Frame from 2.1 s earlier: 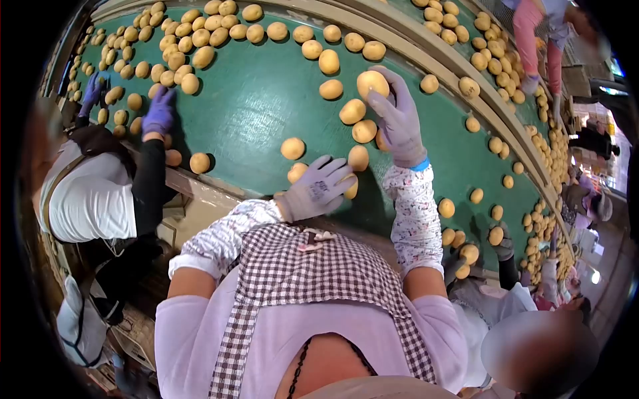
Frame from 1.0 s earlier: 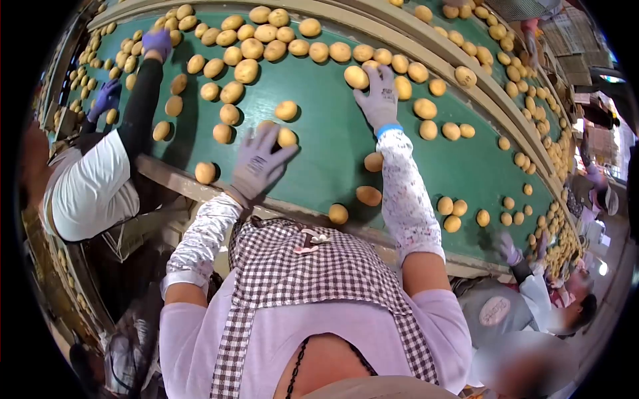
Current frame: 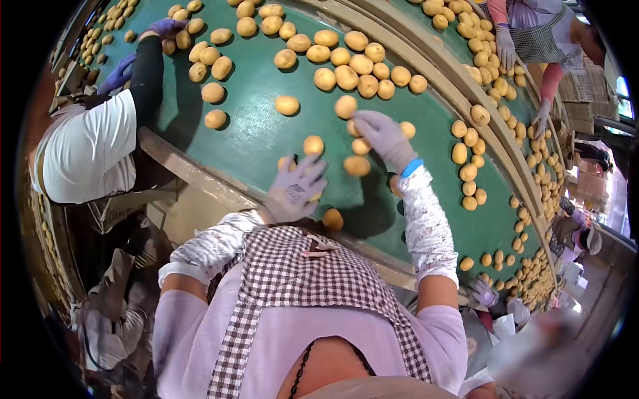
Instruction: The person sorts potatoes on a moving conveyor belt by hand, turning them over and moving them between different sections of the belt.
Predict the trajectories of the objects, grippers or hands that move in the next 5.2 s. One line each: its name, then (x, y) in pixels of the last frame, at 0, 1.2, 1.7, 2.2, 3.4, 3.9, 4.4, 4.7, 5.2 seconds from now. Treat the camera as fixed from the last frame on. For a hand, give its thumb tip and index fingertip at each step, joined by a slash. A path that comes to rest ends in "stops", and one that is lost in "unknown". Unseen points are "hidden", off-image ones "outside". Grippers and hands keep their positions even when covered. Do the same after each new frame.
left hand: (315, 203)/(325, 179) (194, 107)/(189, 86) (235, 152)/(248, 131) (187, 102)/(188, 80) (189, 104)/(190, 82) (203, 133)/(209, 106) (190, 120)/(196, 97) (165, 94)/(166, 75) (167, 104)/(173, 89)
right hand: (363, 115)/(365, 104) (256, 95)/(262, 75) (216, 21)/(221, 16) (268, 20)/(275, 10) (264, 98)/(269, 88) (325, 44)/(341, 39) (295, 94)/(302, 86) (241, 92)/(252, 81) (164, 40)/(170, 33)

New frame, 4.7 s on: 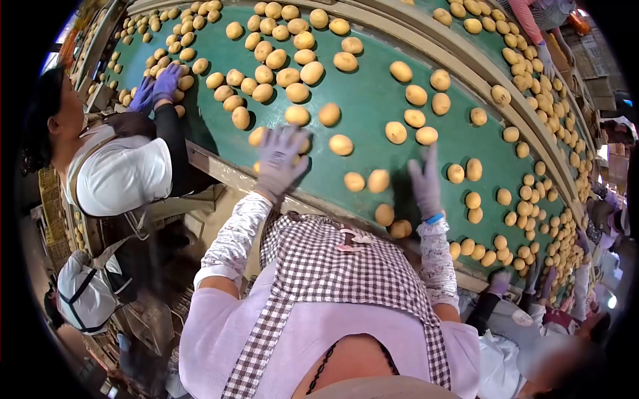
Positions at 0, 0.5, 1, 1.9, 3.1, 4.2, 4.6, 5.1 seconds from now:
round yellow potato: hidden hidden (351, 45) outside hidden hidden hidden hidden
left hand: (306, 158)/(304, 133) (310, 171)/(319, 153) (269, 109)/(269, 92) (208, 117)/(204, 102) (194, 112)/(198, 93) (157, 96)/(161, 82) (161, 94)/(164, 80) (141, 82)/(141, 71)
right hand: (409, 165)/(414, 151) (278, 79)/(281, 70) (343, 47)/(350, 35) (290, 22)/(298, 22) (235, 46)/(243, 37) (182, 72)/(186, 62) (181, 29)/(183, 21) (195, 26)/(200, 21)

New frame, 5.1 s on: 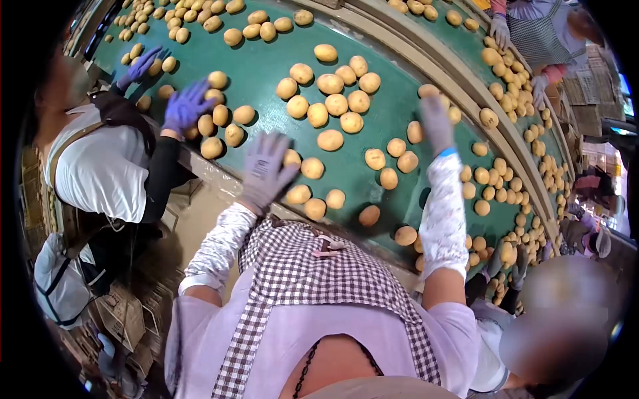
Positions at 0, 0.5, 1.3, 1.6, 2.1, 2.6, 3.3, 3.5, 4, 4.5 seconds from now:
round tan potato: hidden (327, 79) (334, 81) (295, 87) hidden hidden hidden hidden hidden hidden
potato with dark blemishes: (304, 18) (304, 18) (304, 18) (304, 18) (304, 18) (221, 5) (153, 16) (186, 30) hidden hidden
left hand: (293, 166)/(288, 139) (282, 166)/(286, 140) (237, 125)/(238, 105) (220, 132)/(227, 106) (176, 92)/(166, 73) (182, 104)/(189, 80) (169, 87)/(179, 69) (162, 73)/(170, 53) (136, 62)/(140, 49) (123, 61)/(123, 49)
right hand: (414, 106)/(418, 100) (317, 85)/(324, 73) (328, 88)/(341, 70) (292, 89)/(300, 72) (263, 47)/(268, 34) (220, 20)/outside (161, 15)/(173, 4) (199, 21)/(202, 18) (181, 45)/(189, 33) (155, 46)/(160, 41)

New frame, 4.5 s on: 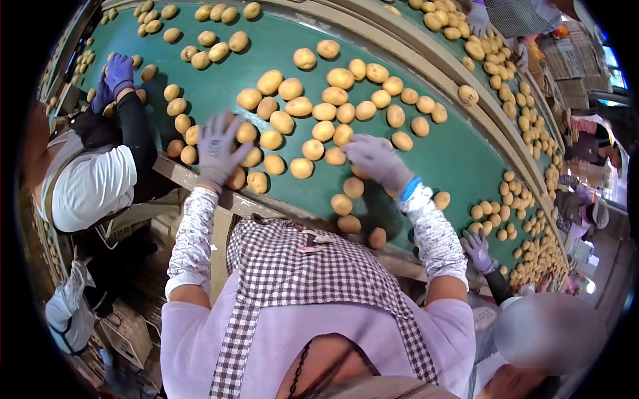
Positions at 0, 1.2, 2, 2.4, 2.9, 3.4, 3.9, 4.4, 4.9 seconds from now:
oblong tan potato: hidden (218, 69) (215, 55) (233, 34) (212, 33) hidden hidden hidden hidden
long yellow potato: hidden hidden hidden (144, 42) (144, 42) (144, 42) (144, 42) (149, 20) hidden
left hand: (251, 146)/(241, 121) (195, 133)/(188, 107) (149, 116)/(143, 100) (167, 125)/(171, 102) (138, 98)/(138, 84) (133, 102)/(137, 87) (112, 95)/(114, 80) (108, 88)/(110, 76) (119, 112)/(127, 102)
right hand: (355, 150)/(351, 137) (280, 71)/(292, 60) (214, 53)/(225, 48) (229, 35)/(236, 27) (220, 18)/(213, 19) (201, 11)/outside (170, 16)/(176, 13) (148, 18)/(153, 19) (243, 67)/(253, 63)

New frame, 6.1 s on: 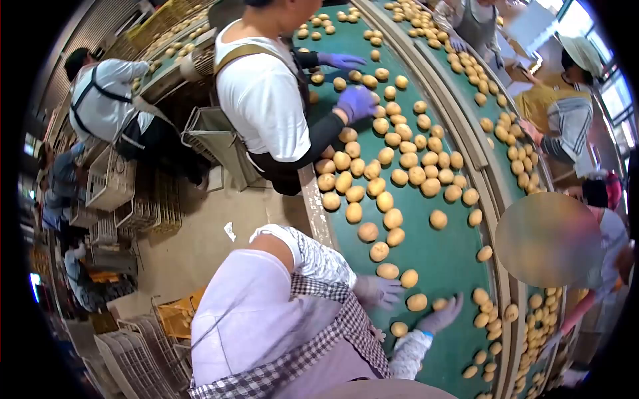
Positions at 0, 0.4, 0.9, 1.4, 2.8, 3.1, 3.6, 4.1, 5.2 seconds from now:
brownish potato: hidden hidden hidden hidden hidden hidden hidden (373, 68) (344, 17)
left hand: (376, 310)/(394, 308) (368, 169)/(373, 161) (364, 278)/(384, 276) (344, 243)/(366, 240) (325, 99)/(336, 91) (338, 92)/(343, 87) (318, 132)/(334, 124) (315, 78)/(324, 72) (328, 86)/(343, 80)
right hand: (454, 301)/(460, 293) (406, 238)/(407, 223) (412, 366)/(417, 363) (413, 309)/(418, 306) (376, 125)/(388, 118) (416, 150)/(430, 153) (365, 101)/(378, 100) (407, 133)/(415, 133) (343, 33)/(362, 24)

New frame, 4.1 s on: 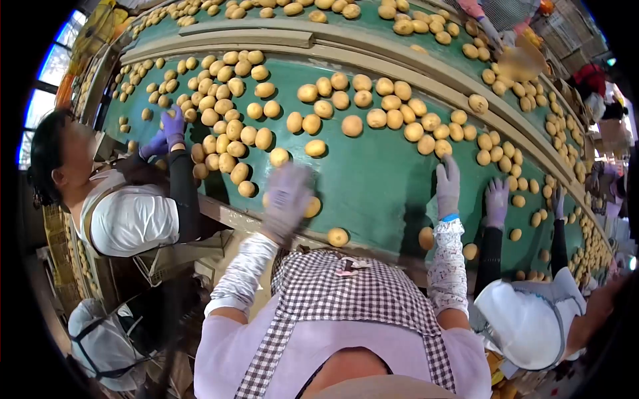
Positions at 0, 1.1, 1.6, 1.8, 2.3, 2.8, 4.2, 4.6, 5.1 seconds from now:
brownish potato: (351, 126) (330, 130) (367, 301) (333, 356) hidden hidden hidden hidden hidden
yellow potato: hidden hidden hidden hidden hidden hidden hidden (210, 55) (200, 33)
left hand: (307, 194)/(307, 177) (316, 179)/(323, 160) (246, 104)/(258, 93) (255, 119)/(262, 104) (251, 182)/(268, 173) (163, 134)/(168, 119) (157, 142)/(158, 133) (149, 127)/(149, 116) (144, 141)/(146, 127)
right hand: (436, 163)/(437, 154) (335, 145)/(350, 111) (362, 307)/(367, 289) (325, 354)/(329, 350) (310, 241)/(303, 239) (359, 117)/(365, 113) (214, 95)/(223, 84) (199, 69)/(207, 61) (195, 46)/(202, 44)

